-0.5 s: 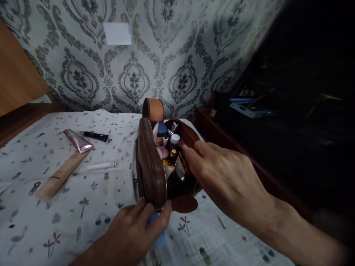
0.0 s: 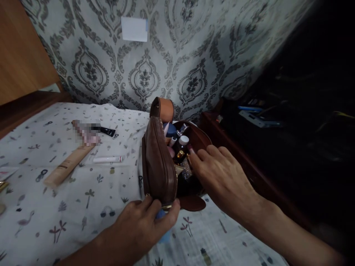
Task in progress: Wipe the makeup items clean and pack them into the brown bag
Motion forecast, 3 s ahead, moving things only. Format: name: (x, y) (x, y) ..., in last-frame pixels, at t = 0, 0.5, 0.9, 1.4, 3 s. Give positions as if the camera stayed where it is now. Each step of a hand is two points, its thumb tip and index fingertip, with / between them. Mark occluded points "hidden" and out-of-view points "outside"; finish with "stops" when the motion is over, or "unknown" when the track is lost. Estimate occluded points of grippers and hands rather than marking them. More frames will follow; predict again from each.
small blue wiping cloth: (163, 225) (162, 224) (142, 223) (99, 198) outside
left hand: (156, 215)/(176, 200) (154, 218)/(178, 200) (138, 219)/(155, 203) (82, 202)/(98, 189) outside
right hand: (199, 164)/(193, 163) (198, 165)/(200, 176) (168, 208)/(174, 224) (146, 238)/(152, 240) (99, 240)/(108, 252)

